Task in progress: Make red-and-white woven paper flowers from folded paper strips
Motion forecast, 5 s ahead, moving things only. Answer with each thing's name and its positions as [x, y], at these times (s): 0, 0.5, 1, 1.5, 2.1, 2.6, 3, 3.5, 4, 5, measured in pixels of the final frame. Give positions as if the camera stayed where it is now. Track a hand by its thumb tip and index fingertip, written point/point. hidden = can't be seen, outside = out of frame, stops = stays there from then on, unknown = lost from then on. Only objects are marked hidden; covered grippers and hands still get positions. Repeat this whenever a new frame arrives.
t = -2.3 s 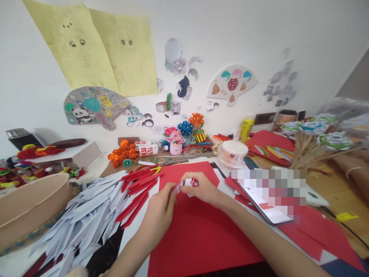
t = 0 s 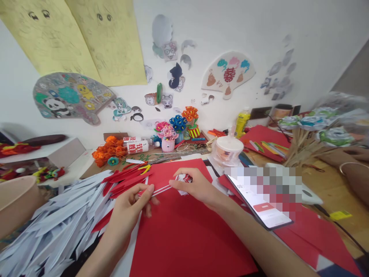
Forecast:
red-and-white woven paper flower: [184, 181] [183, 183] [182, 183] [180, 185] [178, 188] [181, 186] [181, 186] [180, 180] [172, 182] [171, 181]
folded red paper strip: [157, 190] [166, 187] [166, 188] [166, 190] [167, 193] [166, 199] [165, 203] [147, 178] [141, 186] [143, 191]
left hand: [158, 187]/[156, 199] [162, 189]/[160, 200] [166, 199]/[169, 201] [163, 200]/[165, 208] [165, 207]/[165, 214] [168, 201]/[160, 219] [165, 198]/[176, 210] [147, 184]/[143, 196] [134, 182]/[127, 195] [140, 182]/[136, 198]
right hand: [168, 185]/[174, 184] [164, 192]/[163, 186] [163, 192]/[170, 192] [162, 195]/[169, 195] [160, 197]/[170, 197] [164, 190]/[172, 193] [166, 187]/[170, 195] [169, 191]/[175, 175] [172, 179]/[171, 188] [176, 170]/[167, 187]

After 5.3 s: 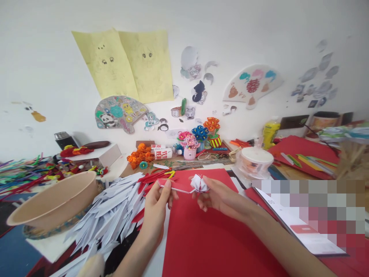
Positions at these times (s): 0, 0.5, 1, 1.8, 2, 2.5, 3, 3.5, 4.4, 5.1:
red-and-white woven paper flower: [199, 184] [204, 179] [204, 179] [202, 176] [202, 176] [203, 174] [198, 177] [198, 178] [201, 174] [202, 175]
left hand: [173, 180]/[170, 193] [174, 181]/[172, 194] [173, 181]/[171, 192] [171, 181]/[170, 193] [172, 181]/[169, 194] [174, 181]/[171, 193] [174, 184]/[171, 194] [176, 187]/[175, 194] [174, 181]/[177, 198] [174, 182]/[175, 203]
right hand: [202, 176]/[196, 190] [207, 168]/[201, 185] [206, 170]/[200, 184] [207, 171]/[199, 182] [206, 171]/[199, 183] [207, 171]/[198, 179] [204, 175]/[194, 180] [206, 173]/[192, 179] [207, 173]/[198, 175] [208, 170]/[201, 176]

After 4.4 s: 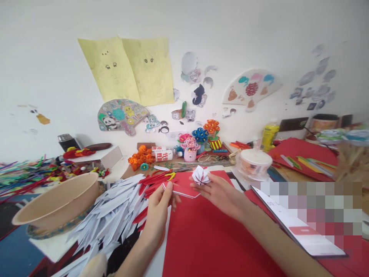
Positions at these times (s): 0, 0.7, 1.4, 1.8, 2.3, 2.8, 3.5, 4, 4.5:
red-and-white woven paper flower: [201, 175] [202, 176] [201, 178] [202, 177] [202, 178] [200, 176] [199, 184] [198, 187] [198, 187]
folded red paper strip: [181, 191] [181, 192] [181, 192] [178, 190] [177, 187] [181, 190] [181, 191] [182, 197] [181, 199]
right hand: [207, 174]/[198, 176] [208, 171]/[200, 177] [208, 173]/[201, 179] [209, 171]/[201, 178] [207, 172]/[200, 173] [207, 175]/[202, 179] [197, 188]/[200, 177] [203, 201]/[192, 180] [188, 211]/[181, 203]

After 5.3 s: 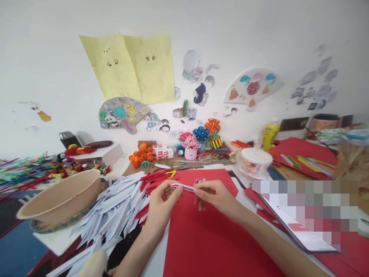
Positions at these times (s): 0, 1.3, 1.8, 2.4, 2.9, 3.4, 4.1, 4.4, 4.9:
red-and-white woven paper flower: [200, 182] [200, 182] [200, 182] [200, 182] [201, 187] [208, 182] stops
folded red paper strip: [184, 185] [191, 186] [192, 190] [194, 192] [181, 188] [186, 195] [181, 186] [186, 185] [204, 179]
folded white paper strip: hidden hidden hidden hidden hidden hidden [185, 186] [190, 185] [189, 194]
folded white paper strip: hidden hidden hidden hidden hidden hidden [185, 200] [185, 200] [194, 197]
left hand: [185, 187]/[183, 189] [182, 189]/[182, 187] [189, 194]/[188, 193] [189, 199]/[193, 199] [177, 195]/[177, 198] [179, 202]/[180, 200] [181, 192]/[180, 199] [188, 192]/[185, 200] [186, 202]/[186, 201]
right hand: [194, 190]/[194, 202] [197, 190]/[191, 185] [196, 194]/[192, 190] [193, 197]/[191, 194] [205, 185]/[203, 169] [208, 188]/[205, 178] [202, 183]/[200, 176] [195, 188]/[195, 187] [210, 170]/[213, 178]

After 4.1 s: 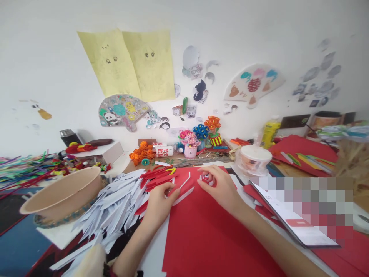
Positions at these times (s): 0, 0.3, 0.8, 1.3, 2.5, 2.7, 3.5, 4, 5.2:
folded red paper strip: [180, 182] [185, 181] [203, 175] [203, 178] [189, 202] [189, 204] [190, 207] stops
folded white paper strip: [184, 182] [189, 181] [188, 191] [188, 192] [183, 196] [183, 196] [184, 196] [185, 193] [193, 200]
folded white paper strip: [183, 196] [183, 196] [193, 194] [195, 201] [189, 207] [189, 208] [190, 211] [191, 210] [188, 207]
left hand: [180, 189]/[179, 195] [187, 189]/[184, 197] [184, 198]/[185, 198] [186, 202]/[191, 200] [175, 187]/[177, 186] [175, 187]/[176, 186] [174, 190]/[175, 187] [178, 197]/[179, 201] [186, 206]/[184, 206]
right hand: [201, 180]/[198, 173] [193, 185]/[194, 183] [209, 167]/[211, 175] [207, 169]/[209, 176] [195, 195]/[196, 197] [194, 194]/[195, 197] [195, 200]/[195, 203] [195, 195]/[193, 195] [202, 201]/[201, 202]

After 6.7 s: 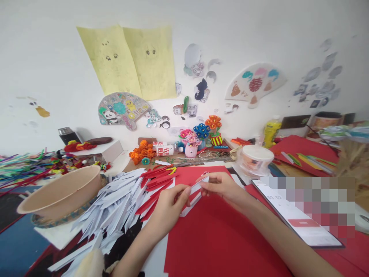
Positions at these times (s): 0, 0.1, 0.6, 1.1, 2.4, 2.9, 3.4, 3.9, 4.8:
folded red paper strip: [197, 185] [197, 184] [177, 184] [175, 187] [182, 190] [183, 189] [180, 190] [185, 189] [196, 185]
folded white paper strip: [197, 186] [197, 186] [193, 186] [197, 175] [191, 185] [197, 180] [200, 183] [203, 180] [198, 190]
folded white paper strip: [191, 205] [191, 205] [191, 205] [191, 205] [191, 205] [195, 202] [180, 183] [190, 200] [190, 200]
left hand: [191, 188]/[190, 206] [192, 189]/[192, 198] [182, 184]/[181, 188] [187, 186]/[181, 193] [187, 188]/[186, 186] [189, 204]/[189, 204] [175, 187]/[174, 191] [180, 189]/[180, 194] [186, 190]/[187, 193]
right hand: [200, 184]/[198, 187] [200, 187]/[198, 188] [197, 189]/[202, 194] [202, 177]/[205, 182] [196, 192]/[187, 189] [203, 178]/[203, 188] [203, 183]/[199, 182] [208, 176]/[205, 177] [205, 176]/[195, 185]

